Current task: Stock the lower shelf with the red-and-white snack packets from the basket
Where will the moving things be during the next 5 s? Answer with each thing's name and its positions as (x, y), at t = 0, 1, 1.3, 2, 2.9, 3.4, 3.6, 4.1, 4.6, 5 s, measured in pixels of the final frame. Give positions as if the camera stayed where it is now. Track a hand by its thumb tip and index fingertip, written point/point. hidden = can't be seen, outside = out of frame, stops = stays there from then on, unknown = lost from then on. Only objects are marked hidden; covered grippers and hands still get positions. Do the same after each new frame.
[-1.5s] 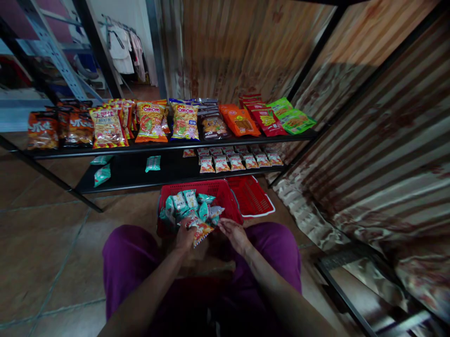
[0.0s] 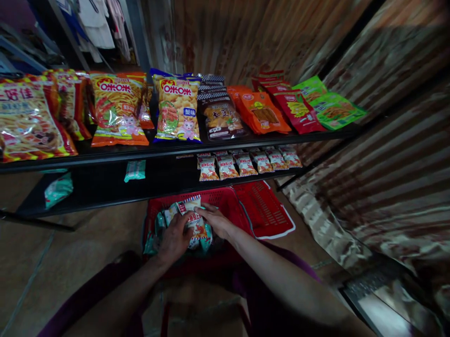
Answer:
red-and-white snack packet: (193, 219) (192, 219) (189, 221) (191, 222) (193, 227) (194, 230) (189, 212) (178, 201) (184, 208) (185, 209)
left hand: (190, 227)/(192, 212) (181, 210)/(180, 209) (178, 211)/(180, 209) (194, 220)/(191, 212) (190, 212)/(190, 212) (184, 207)/(181, 213) (169, 203)/(169, 205) (156, 200)/(156, 200) (162, 202)/(160, 202) (162, 202)/(161, 201)
right hand: (195, 208)/(195, 205) (191, 217)/(193, 210) (193, 210)/(193, 209) (196, 207)/(197, 209) (197, 208)/(198, 210) (196, 205)/(197, 201) (204, 199)/(202, 202) (196, 214)/(195, 213) (189, 225)/(193, 223) (189, 227)/(192, 224)

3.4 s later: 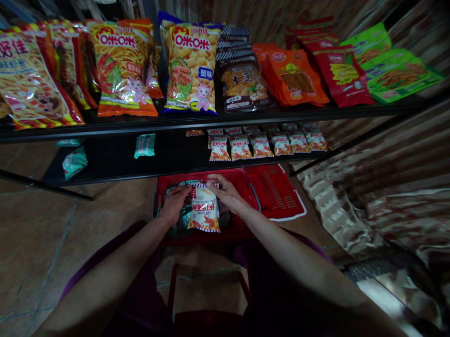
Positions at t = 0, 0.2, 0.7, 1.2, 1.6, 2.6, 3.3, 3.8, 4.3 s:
red-and-white snack packet: (204, 208) (199, 190) (188, 179) (194, 186) (195, 187) (193, 191) (193, 192) (193, 191) (195, 197)
left hand: (195, 185)/(192, 191) (179, 180)/(178, 182) (166, 177)/(167, 177) (172, 179)/(170, 179) (172, 179)/(171, 178) (182, 182)/(180, 182) (178, 181)/(178, 183) (197, 194)/(187, 183) (196, 203)/(189, 184)
right hand: (207, 184)/(208, 180) (215, 178)/(213, 181) (206, 192)/(205, 192) (198, 203)/(202, 201) (198, 204)/(202, 202) (194, 208)/(197, 206) (193, 211)/(195, 208) (193, 212)/(196, 211) (212, 184)/(213, 185)

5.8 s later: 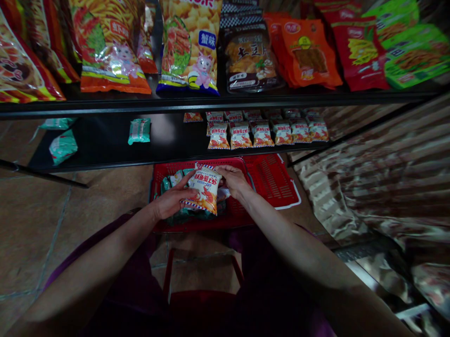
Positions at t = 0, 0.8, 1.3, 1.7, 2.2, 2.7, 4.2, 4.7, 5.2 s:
red-and-white snack packet: (204, 189) (185, 170) (187, 172) (187, 172) (189, 172) (187, 169) (185, 174) (189, 175) (189, 176)
left hand: (197, 193)/(196, 172) (187, 175)/(183, 170) (191, 175)/(185, 170) (190, 175)/(186, 170) (188, 173)/(189, 171) (178, 170)/(181, 170) (166, 166)/(168, 166) (166, 165)/(170, 165) (166, 162)/(170, 165)
right hand: (214, 167)/(217, 170) (190, 188)/(193, 186) (191, 187)/(197, 187) (191, 187)/(196, 186) (192, 186)/(198, 188) (200, 189)/(196, 190) (194, 188)/(197, 189) (194, 193)/(199, 191) (193, 195)/(197, 191)

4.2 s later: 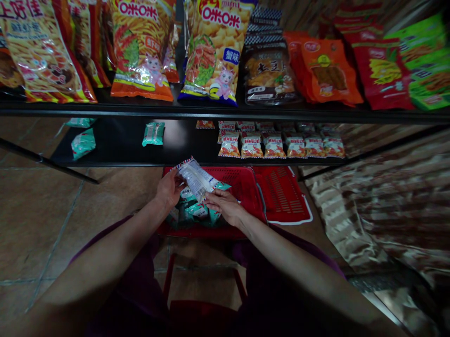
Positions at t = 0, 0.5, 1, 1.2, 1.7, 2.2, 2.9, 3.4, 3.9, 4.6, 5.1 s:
red-and-white snack packet: (196, 179) (200, 181) (199, 181) (199, 182) (198, 183) (202, 179) (206, 187) (210, 193) (214, 190) (204, 176) (200, 174)
left hand: (178, 169)/(180, 170) (179, 168)/(182, 169) (179, 166)/(182, 169) (178, 165)/(182, 169) (179, 167)/(182, 173) (203, 184)/(200, 184) (201, 194)/(201, 186) (204, 198)/(204, 190) (203, 193)/(203, 192) (202, 189)/(199, 184) (201, 186)/(196, 183)
right hand: (204, 194)/(206, 195) (203, 199)/(208, 197) (202, 200)/(206, 197) (202, 199)/(205, 199) (205, 196)/(209, 197) (203, 196)/(208, 196) (226, 172)/(225, 175) (225, 173)/(227, 179) (229, 172)/(233, 177) (222, 173)/(219, 181) (211, 187)/(214, 182)

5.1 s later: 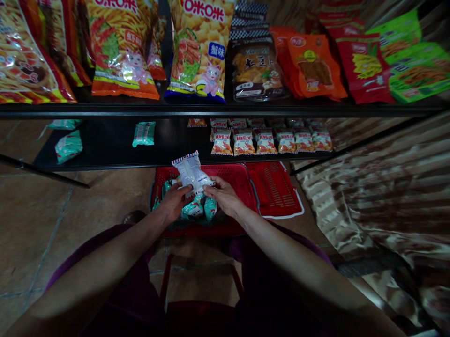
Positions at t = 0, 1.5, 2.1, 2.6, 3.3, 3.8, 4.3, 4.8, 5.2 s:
red-and-white snack packet: (192, 173) (190, 180) (190, 181) (190, 181) (200, 185) (192, 182) (191, 185) (187, 182) (191, 178)
left hand: (193, 186)/(189, 183) (177, 174)/(174, 177) (177, 173)/(174, 177) (177, 174)/(174, 179) (182, 175)/(183, 174) (187, 174)/(185, 178) (179, 177)/(178, 177) (173, 174)/(173, 174) (187, 182)/(186, 177)
right hand: (203, 186)/(206, 181) (205, 196)/(191, 194) (205, 197)/(191, 195) (203, 199)/(190, 198) (210, 184)/(215, 184) (199, 204)/(187, 205) (206, 190)/(202, 183) (202, 187)/(202, 188) (202, 185)/(204, 185)

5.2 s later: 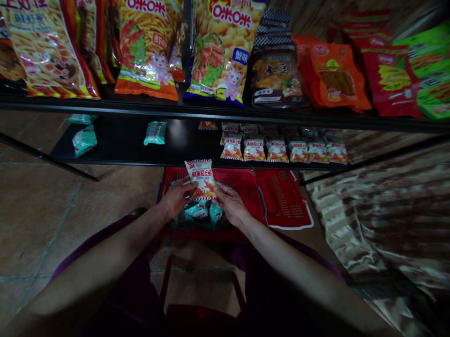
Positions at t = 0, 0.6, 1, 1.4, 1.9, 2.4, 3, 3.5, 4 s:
red-and-white snack packet: (202, 180) (195, 183) (198, 174) (205, 149) (207, 138) (210, 135) stops
left hand: (197, 184)/(196, 179) (193, 190)/(192, 183) (197, 181)/(193, 175) (205, 159)/(199, 153) (206, 144)/(202, 137) (207, 137)/(205, 131) (207, 137)/(207, 135) (206, 137)/(204, 133) (198, 148)/(200, 144)
right hand: (213, 188)/(213, 189) (206, 190)/(207, 188) (207, 183)/(209, 180) (214, 160)/(218, 156) (213, 151)/(211, 146) (214, 143)/(212, 140) (215, 143)/(213, 139) (214, 143)/(212, 137) (211, 155)/(209, 146)

